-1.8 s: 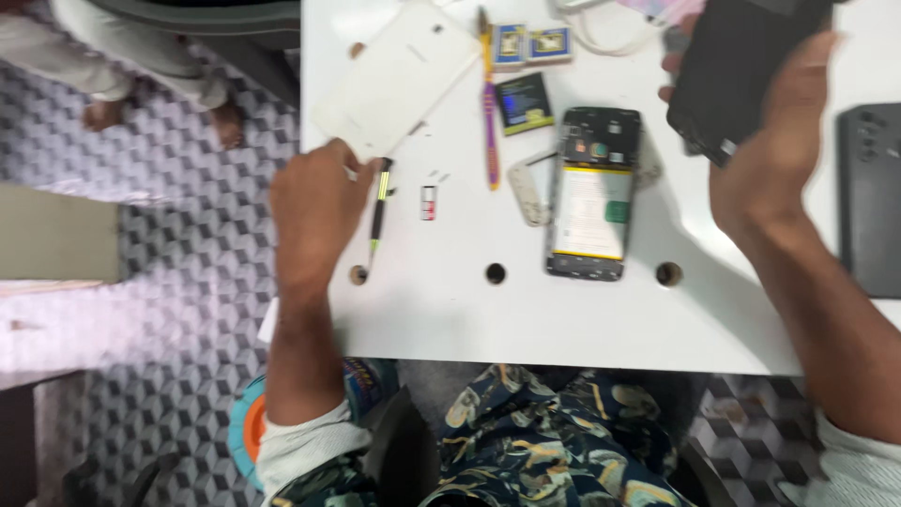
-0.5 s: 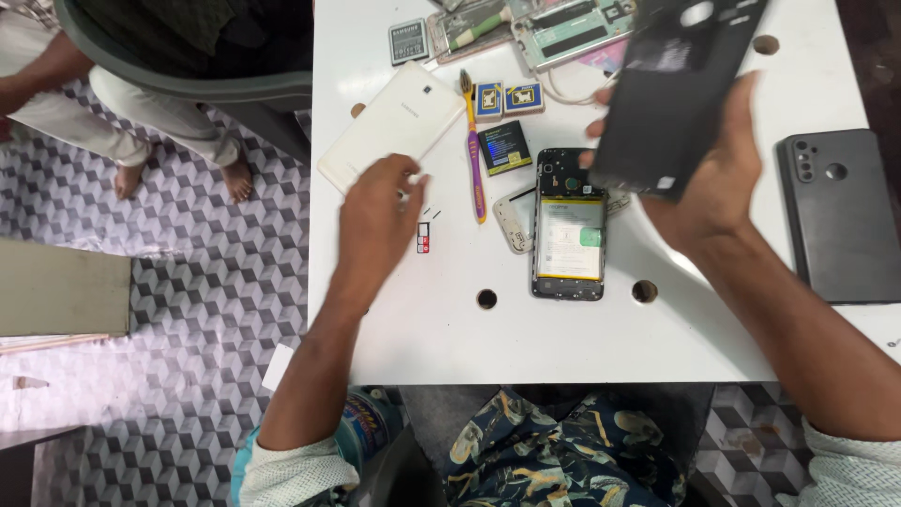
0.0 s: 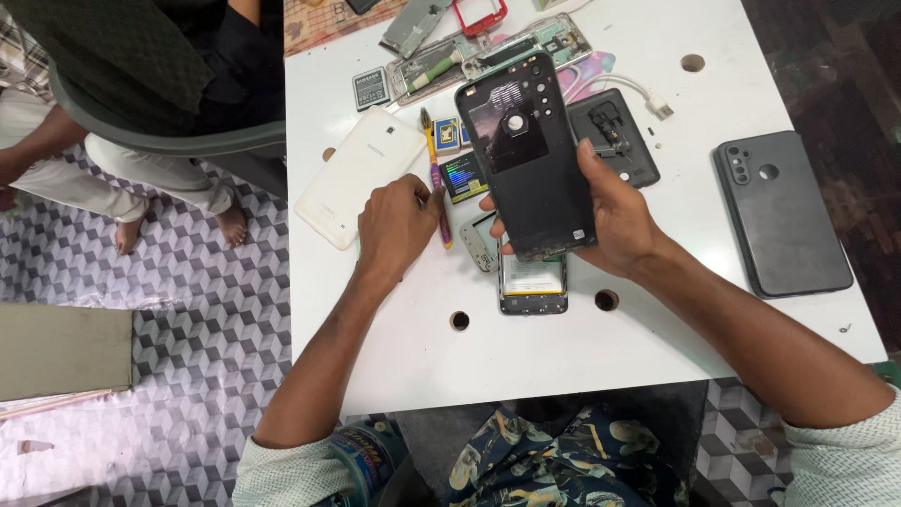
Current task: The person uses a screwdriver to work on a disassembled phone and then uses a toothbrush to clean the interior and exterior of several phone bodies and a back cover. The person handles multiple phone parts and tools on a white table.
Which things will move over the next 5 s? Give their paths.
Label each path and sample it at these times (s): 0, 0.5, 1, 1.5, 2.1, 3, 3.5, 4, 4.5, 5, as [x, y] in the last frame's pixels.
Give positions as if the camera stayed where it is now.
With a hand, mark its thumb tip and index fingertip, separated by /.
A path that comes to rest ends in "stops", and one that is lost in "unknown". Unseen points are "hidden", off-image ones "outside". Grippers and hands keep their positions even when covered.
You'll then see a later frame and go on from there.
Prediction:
green phone back cover with black inside: [527, 158] [525, 166] [536, 163] [541, 157] [525, 180] [530, 156] [537, 151] [548, 141] [556, 138] [569, 137]
yellow and purple toothbrush: [436, 177] [426, 162] [402, 131] [451, 185] [444, 154] [509, 225] [489, 265] [459, 253] [465, 235] [477, 237]
left hand: [437, 194]/[428, 207] [429, 184]/[417, 195] [385, 169]/[378, 134] [406, 218]/[436, 193] [413, 201]/[436, 173] [459, 252]/[496, 225] [440, 271]/[490, 258] [424, 268]/[465, 243] [438, 256]/[466, 239] [441, 270]/[474, 235]
right hand: [589, 139]/[499, 163] [584, 142]/[496, 168] [591, 140]/[510, 163] [596, 135]/[515, 163] [575, 155]/[504, 190] [621, 121]/[512, 167] [609, 131]/[515, 165] [614, 125]/[520, 150] [615, 122]/[526, 139] [638, 113]/[535, 135]

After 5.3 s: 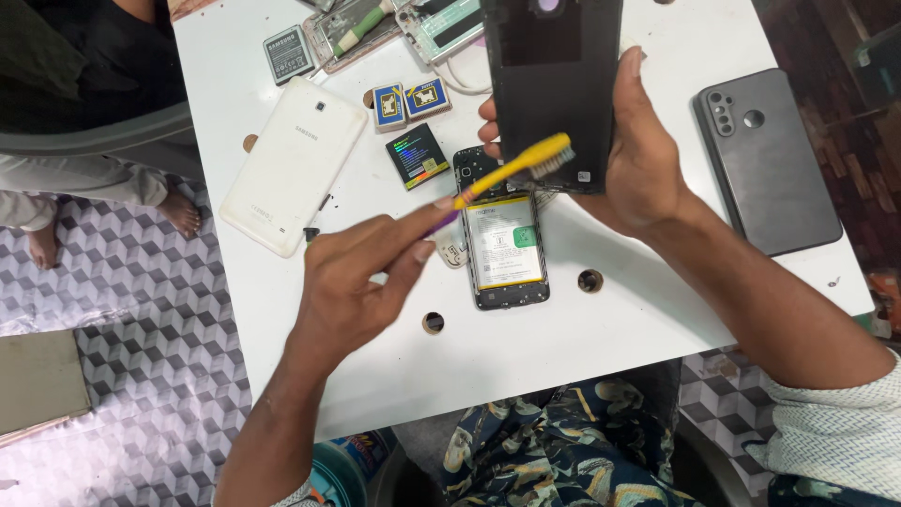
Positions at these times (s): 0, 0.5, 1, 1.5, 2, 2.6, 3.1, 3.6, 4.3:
green phone back cover with black inside: [552, 85] [503, 123] [482, 147] [491, 150] [492, 156] [493, 149] [512, 79] [514, 65] [476, 144]
yellow and purple toothbrush: [465, 199] [471, 200] [456, 207] [428, 178] [379, 148] [419, 181] [279, 159] [325, 171] [370, 180]
left hand: [426, 243]/[446, 194] [429, 229]/[457, 194] [407, 222]/[419, 184] [376, 196]/[383, 160] [357, 193]/[357, 147] [363, 213]/[380, 165] [276, 195]/[263, 156] [302, 199]/[294, 166] [357, 204]/[344, 164]
right hand: [635, 42]/[501, 78] [575, 78]/[474, 112] [590, 70]/[463, 145] [554, 106]/[460, 166] [543, 120]/[467, 156] [544, 118]/[468, 160] [505, 172]/[533, 50] [492, 154]/[533, 36] [533, 119]/[459, 162]

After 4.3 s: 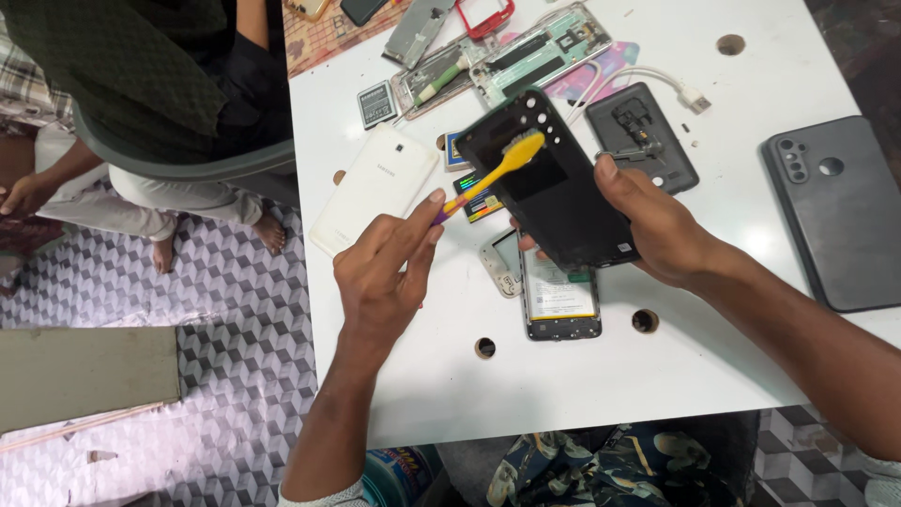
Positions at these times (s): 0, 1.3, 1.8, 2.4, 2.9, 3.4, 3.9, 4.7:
green phone back cover with black inside: [549, 182] [546, 172] [562, 169] [548, 193] [552, 180] [562, 185] [492, 175] [419, 193]
yellow and purple toothbrush: [453, 206] [489, 270] [476, 243] [526, 260] [525, 287] [525, 274] [294, 210] [286, 221]
left hand: [439, 226]/[435, 191] [458, 290]/[460, 254] [454, 276]/[463, 246] [480, 277]/[503, 253] [483, 286]/[503, 264] [459, 273]/[481, 253] [293, 236]/[272, 216] [294, 237]/[269, 217]
right hand: [605, 162]/[532, 196] [604, 162]/[546, 197] [625, 147]/[534, 175] [604, 165]/[529, 198] [614, 159]/[532, 185] [633, 162]/[551, 178] [509, 215]/[512, 153] [428, 183]/[421, 145]

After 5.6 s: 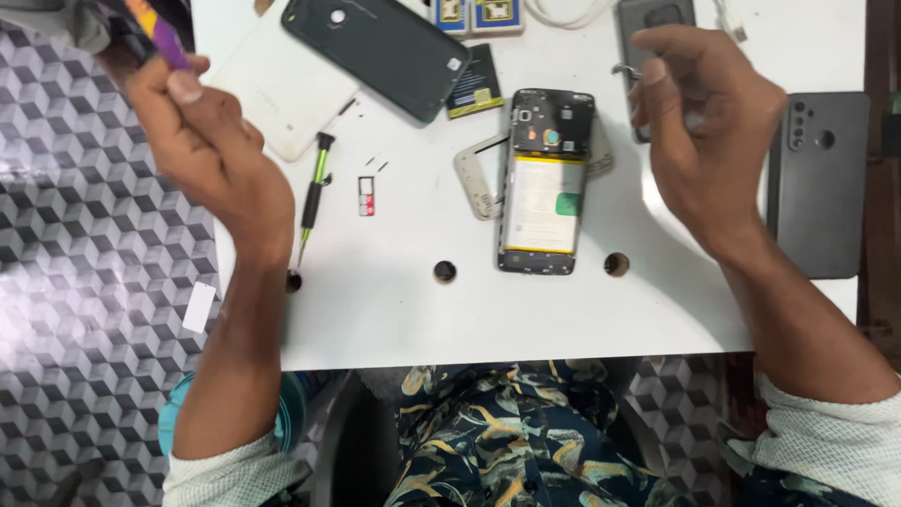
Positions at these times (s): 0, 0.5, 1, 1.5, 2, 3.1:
yellow and purple toothbrush: [158, 31] [129, 115] [108, 70] [287, 98] [275, 95] [406, 148]
left hand: [181, 88]/[211, 76] [166, 156]/[176, 129] [161, 88]/[163, 91] [316, 188]/[275, 162] [297, 168]/[257, 146] [374, 175]/[368, 177]
right hand: [651, 69]/[644, 53] [677, 80]/[675, 55] [601, 127]/[629, 83] [638, 132]/[656, 152] [597, 112]/[616, 139] [587, 141]/[622, 81]

